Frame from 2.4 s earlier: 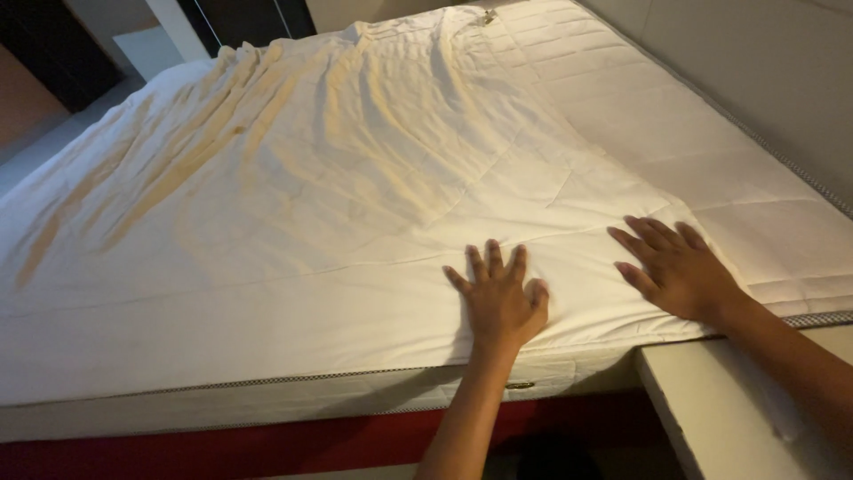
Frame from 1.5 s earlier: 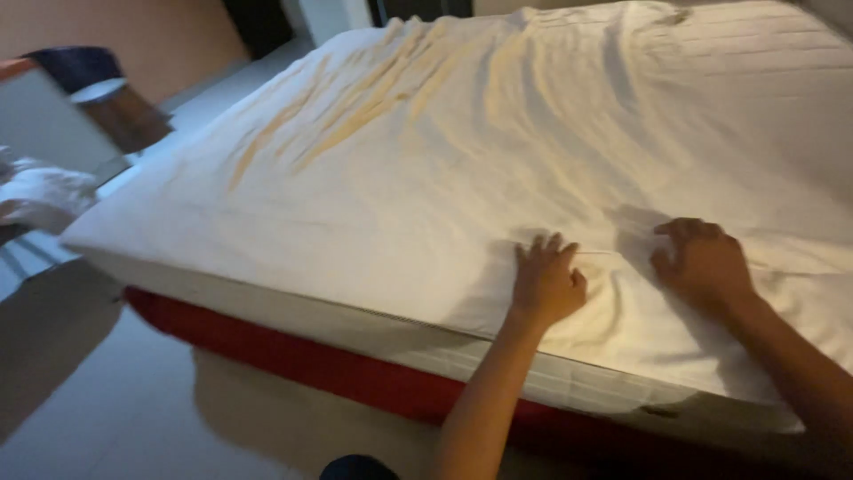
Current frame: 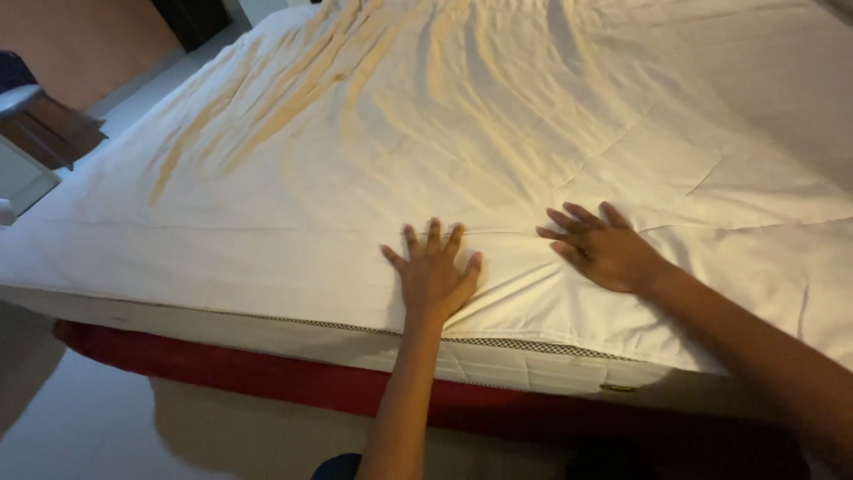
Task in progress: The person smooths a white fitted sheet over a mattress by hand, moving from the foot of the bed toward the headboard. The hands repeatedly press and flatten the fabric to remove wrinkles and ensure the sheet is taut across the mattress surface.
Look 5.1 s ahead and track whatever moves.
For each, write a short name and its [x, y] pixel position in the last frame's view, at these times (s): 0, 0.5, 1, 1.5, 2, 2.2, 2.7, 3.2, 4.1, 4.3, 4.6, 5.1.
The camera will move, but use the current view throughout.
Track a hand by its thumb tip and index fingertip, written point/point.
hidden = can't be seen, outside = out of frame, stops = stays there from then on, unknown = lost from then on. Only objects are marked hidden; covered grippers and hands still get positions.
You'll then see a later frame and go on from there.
white fitted sheet: [407, 140] [394, 145] [382, 156] [412, 153] [411, 168] [445, 164] [482, 185] [475, 171] [417, 176] [409, 179] [408, 169] [406, 168]
left hand: [478, 256]/[455, 224] [517, 263]/[489, 228] [553, 274]/[524, 233] [550, 259]/[518, 219] [625, 219]/[585, 171] [744, 225]/[731, 166] [777, 253]/[731, 204] [814, 245]/[767, 200] [469, 201]/[462, 158] [468, 211]/[455, 173] [472, 221]/[463, 192] [467, 211]/[465, 192]
right hand: [556, 250]/[544, 232] [603, 259]/[584, 239] [657, 273]/[633, 244] [772, 239]/[758, 214] [778, 241]/[794, 217] [800, 253]/[824, 212] [809, 280]/[794, 238] [828, 290]/[809, 250] [509, 214]/[513, 191] [480, 229]/[484, 205] [475, 234]/[484, 205] [558, 206]/[566, 188]

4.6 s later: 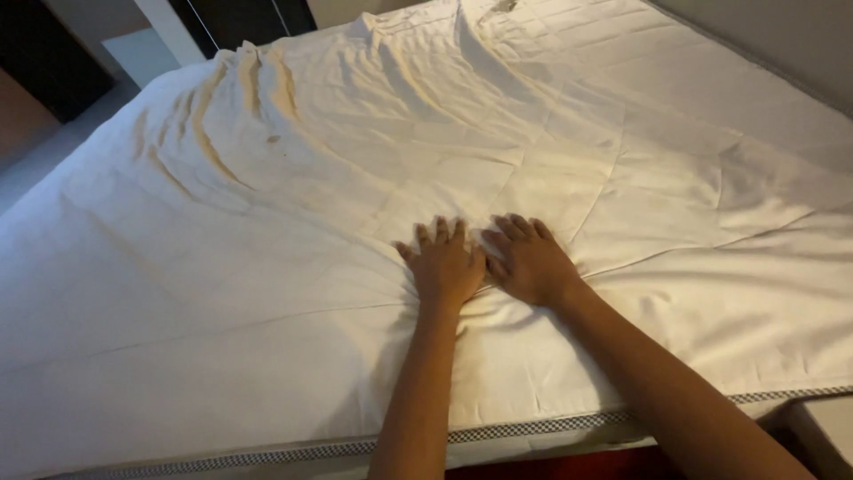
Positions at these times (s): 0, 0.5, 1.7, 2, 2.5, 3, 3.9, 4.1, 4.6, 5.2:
white fitted sheet: [373, 207] [371, 205] [384, 195] [383, 195] [382, 194] [386, 192] [344, 191] stops
left hand: [478, 248]/[459, 220] [469, 239]/[460, 220] [468, 239]/[463, 218] [469, 239]/[464, 218] [472, 238]/[461, 214] [487, 249]/[467, 216] [475, 193]/[448, 156] [452, 155]/[429, 118] outside outside
right hand: [487, 261]/[487, 230] [564, 217]/[564, 198] [558, 230]/[555, 211] [559, 228]/[556, 211] [555, 223]/[554, 206] [541, 240]/[556, 201] [536, 173]/[537, 128] [526, 121]/[519, 81] outside outside

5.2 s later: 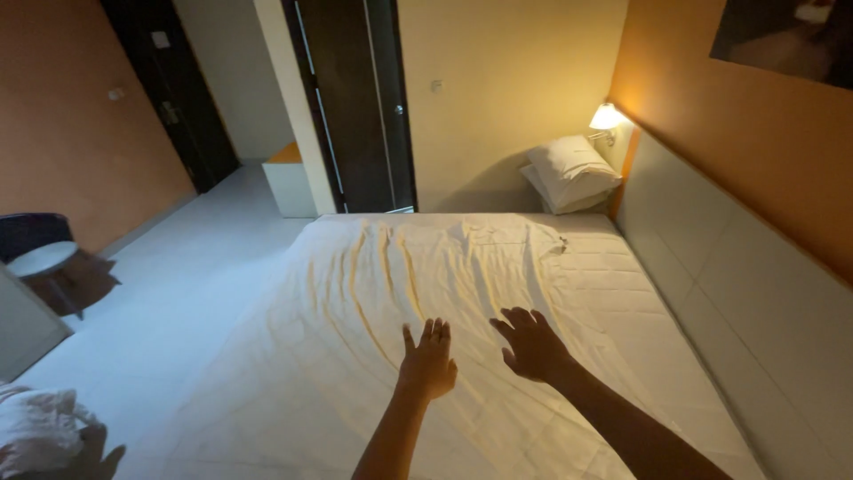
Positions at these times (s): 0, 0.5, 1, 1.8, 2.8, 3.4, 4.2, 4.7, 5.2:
left hand: [451, 360]/[442, 322] [428, 370]/[417, 331] [393, 365]/[385, 327] [337, 387]/[339, 350] [287, 368]/[301, 336] [254, 392]/[269, 358] [198, 396]/[217, 364] [159, 388]/[183, 358] [168, 383]/[189, 353]
right hand: [506, 352]/[494, 319] [476, 354]/[462, 320] [453, 365]/[440, 330] [399, 383]/[383, 349] [333, 389]/[318, 360] [294, 400]/[284, 365] [241, 414]/[236, 377] [188, 413]/[191, 378] [200, 402]/[201, 368]

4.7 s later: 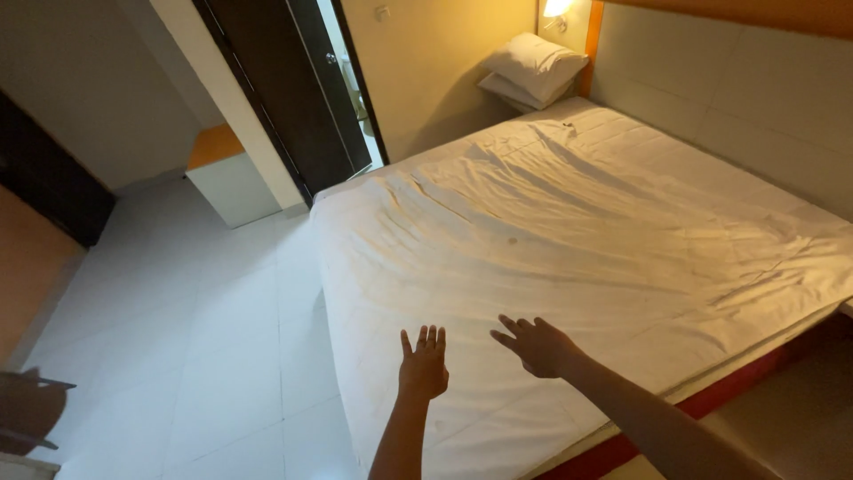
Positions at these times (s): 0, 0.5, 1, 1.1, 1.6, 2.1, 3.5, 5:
left hand: [439, 368]/[439, 329] [445, 358]/[443, 321] [451, 333]/[452, 298] [448, 328]/[449, 294] [394, 317]/[394, 302] [387, 326]/[394, 298] [346, 306]/[360, 278] [368, 275]/[386, 257]
right hand: [527, 355]/[493, 330] [527, 342]/[494, 316] [533, 319]/[508, 290] [528, 316]/[506, 285] [467, 313]/[463, 298] [444, 318]/[430, 288] [372, 320]/[366, 291] [389, 299]/[393, 276]

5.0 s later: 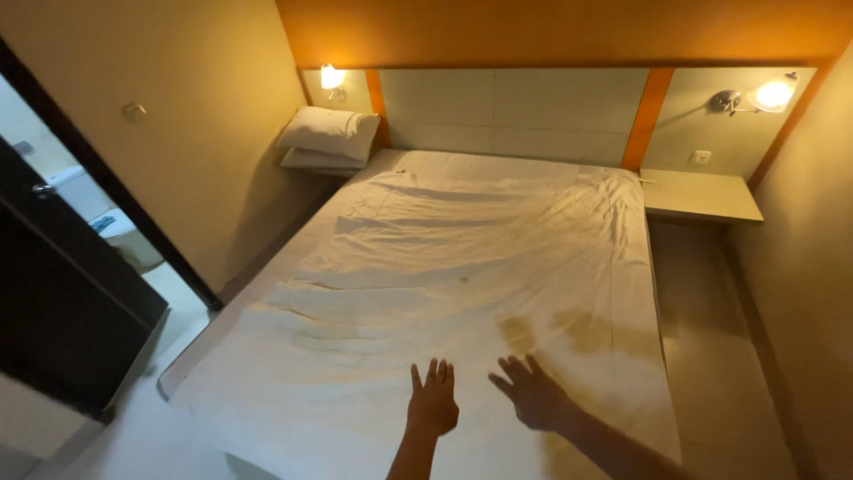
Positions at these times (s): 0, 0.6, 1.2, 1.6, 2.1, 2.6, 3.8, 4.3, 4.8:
left hand: [446, 397]/[448, 361] [436, 416]/[438, 383] [424, 379]/[425, 344] [410, 358]/[415, 324] [362, 350]/[371, 318] [364, 355]/[374, 322] [305, 328]/[323, 299] [316, 308]/[331, 277] [322, 303]/[335, 272]
right hand: [517, 397]/[492, 370] [493, 416]/[472, 389] [482, 370]/[461, 341] [461, 349]/[445, 325] [427, 342]/[416, 312] [428, 345]/[418, 317] [363, 327]/[365, 298] [363, 311]/[362, 281] [365, 303]/[362, 276]

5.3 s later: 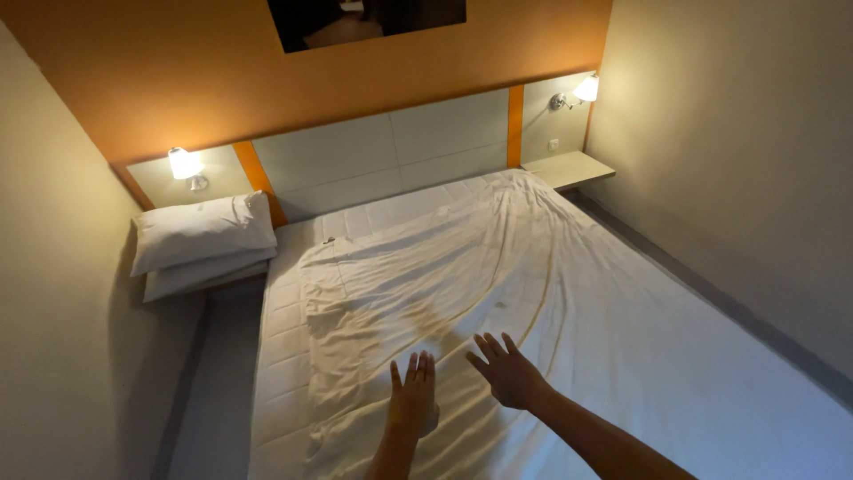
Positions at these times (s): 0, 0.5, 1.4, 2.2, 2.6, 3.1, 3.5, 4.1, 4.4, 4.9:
left hand: [433, 405]/[427, 356] [398, 425]/[395, 374] [399, 435]/[397, 387] [295, 430]/[302, 384] [282, 404]/[284, 362] [293, 411]/[294, 379] [259, 399]/[270, 370] [205, 392]/[216, 358] [200, 394]/[209, 359] [230, 383]/[239, 352]
right hand: [494, 381]/[470, 351] [466, 395]/[441, 366] [457, 399]/[435, 366] [366, 414]/[356, 373] [379, 372]/[375, 345] [366, 388]/[355, 364] [317, 392]/[317, 364] [280, 402]/[284, 369] [279, 408]/[283, 373] [291, 402]/[297, 367]

